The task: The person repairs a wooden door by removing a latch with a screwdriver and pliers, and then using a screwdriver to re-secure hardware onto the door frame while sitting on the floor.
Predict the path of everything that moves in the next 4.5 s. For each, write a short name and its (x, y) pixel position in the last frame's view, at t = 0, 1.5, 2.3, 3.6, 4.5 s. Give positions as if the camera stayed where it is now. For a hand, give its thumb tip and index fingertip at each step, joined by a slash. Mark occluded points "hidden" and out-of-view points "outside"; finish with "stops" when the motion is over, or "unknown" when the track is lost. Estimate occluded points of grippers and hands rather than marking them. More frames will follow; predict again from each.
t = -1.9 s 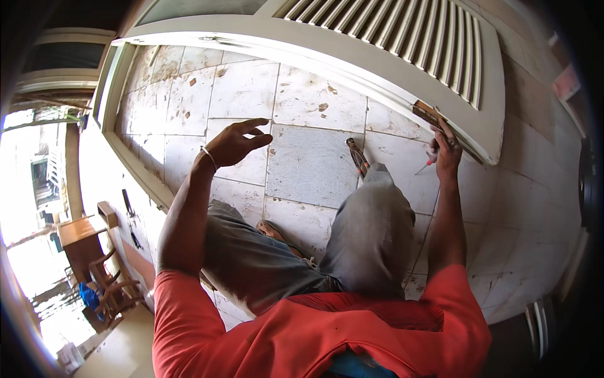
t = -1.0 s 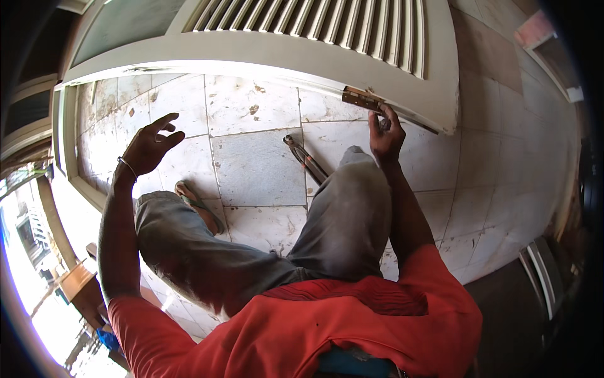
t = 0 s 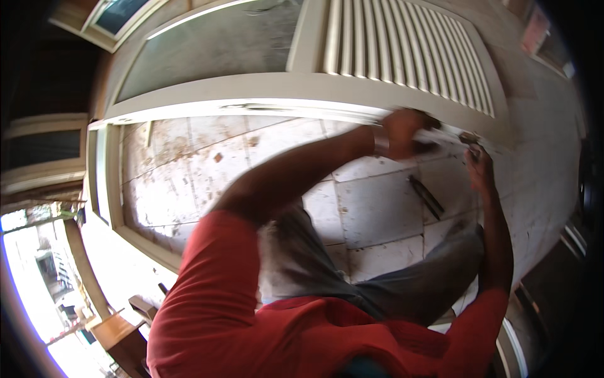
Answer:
screwdriver with clear and red handle: (474, 157) (245, 124) (248, 133) (243, 131) (240, 132)
left hand: (441, 156)/(447, 133) (241, 113)/(248, 112) (252, 115)/(258, 117) (249, 114)/(255, 116) (249, 110)/(256, 113)
right hand: (467, 149)/(471, 143) (240, 130)/(251, 135) (241, 143)/(249, 146) (232, 140)/(242, 141) (228, 138)/(241, 136)

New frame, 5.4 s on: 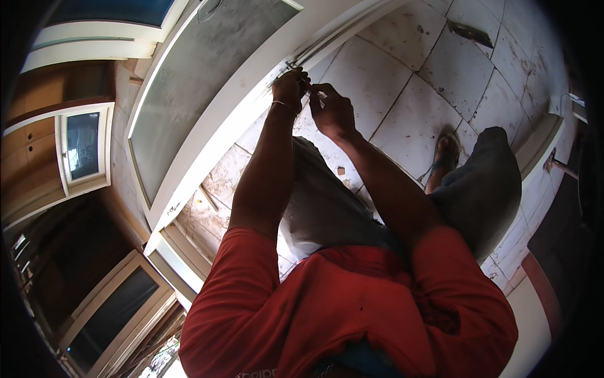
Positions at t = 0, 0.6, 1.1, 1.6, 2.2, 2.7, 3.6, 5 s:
left hand: (299, 67)/(304, 69) (298, 69)/(303, 68) (301, 66)/(306, 68) (300, 68)/(303, 71) (301, 68)/(306, 68) (298, 65)/(300, 70) (290, 76)/(292, 73) (294, 76)/(297, 75)
right hand: (311, 95)/(317, 87) (318, 94)/(315, 93) (316, 98)/(320, 88) (317, 95)/(325, 86) (319, 95)/(325, 91) (315, 94)/(324, 92) (312, 104)/(317, 101) (312, 106)/(314, 105)

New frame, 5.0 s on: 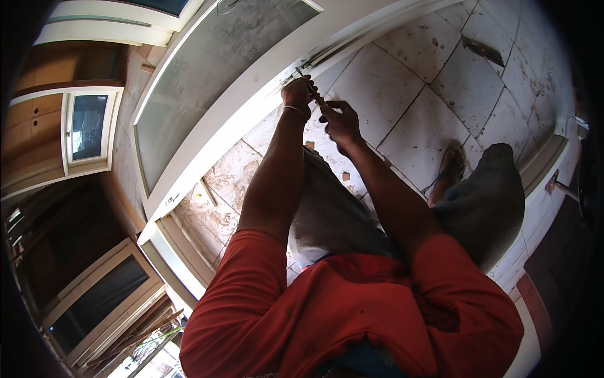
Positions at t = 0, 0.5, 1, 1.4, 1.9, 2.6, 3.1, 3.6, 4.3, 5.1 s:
right hand: (322, 107)/(325, 106) (318, 106)/(324, 94) (318, 107)/(329, 97) (319, 110)/(330, 103) (326, 102)/(331, 100) (334, 105)/(327, 109) (333, 105)/(330, 111) (318, 106)/(328, 101) (322, 105)/(324, 105) (317, 107)/(329, 95)

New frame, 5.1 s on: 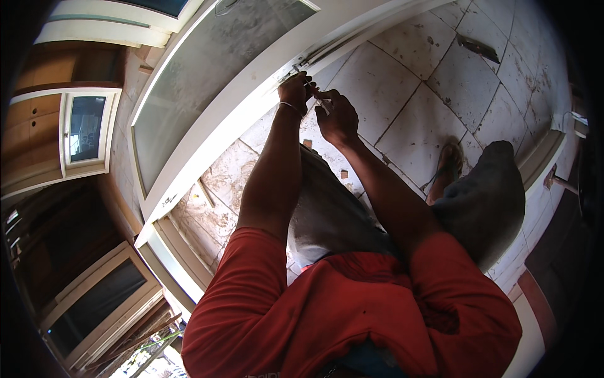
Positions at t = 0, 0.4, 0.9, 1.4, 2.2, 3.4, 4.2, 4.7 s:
left hand: (304, 72)/(307, 72) (294, 73)/(297, 76) (297, 72)/(298, 77) (295, 73)/(298, 76) (293, 72)/(297, 76) (290, 74)/(295, 71) (295, 76)/(300, 74) (301, 73)/(301, 81)
right hand: (317, 103)/(328, 92) (316, 104)/(315, 106) (322, 102)/(317, 105) (312, 100)/(319, 94) (320, 99)/(311, 98) (316, 97)/(308, 102) (327, 95)/(320, 99) (316, 102)/(317, 101)

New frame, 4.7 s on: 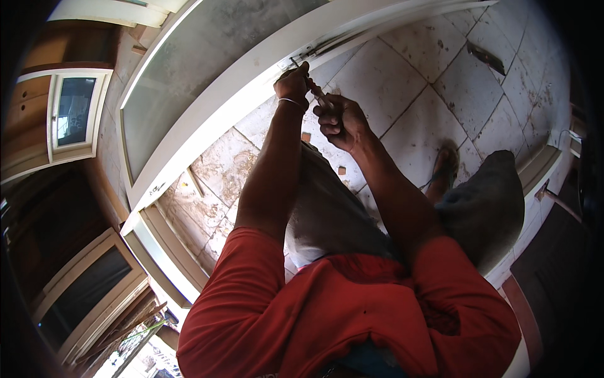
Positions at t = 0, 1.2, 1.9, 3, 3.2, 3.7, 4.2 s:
screwdriver with clear and red handle: (314, 89) (316, 85) (306, 93) stops
left hand: (306, 63)/(306, 71) (301, 63)/(303, 67) (292, 71)/(296, 73) stops
right hand: (322, 95)/(322, 94) (322, 95)/(323, 94) (313, 99)/(311, 102) (314, 102)/(305, 102) (306, 100)/(312, 98) (311, 96)/(308, 95) (314, 97)/(309, 98)

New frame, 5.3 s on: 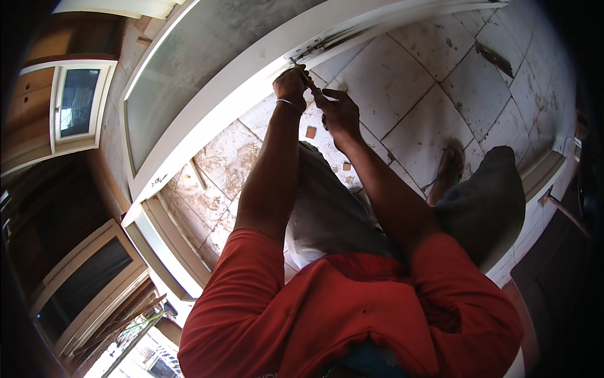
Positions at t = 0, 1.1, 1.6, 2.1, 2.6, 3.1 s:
screwdriver with clear and red handle: (312, 88) (313, 89) (310, 93) (310, 88) (311, 91) (347, 85)
right hand: (318, 96)/(319, 95) (315, 100)/(323, 91) (316, 96)/(315, 97) (326, 94)/(327, 91) (314, 99)/(316, 94) (353, 103)/(360, 93)

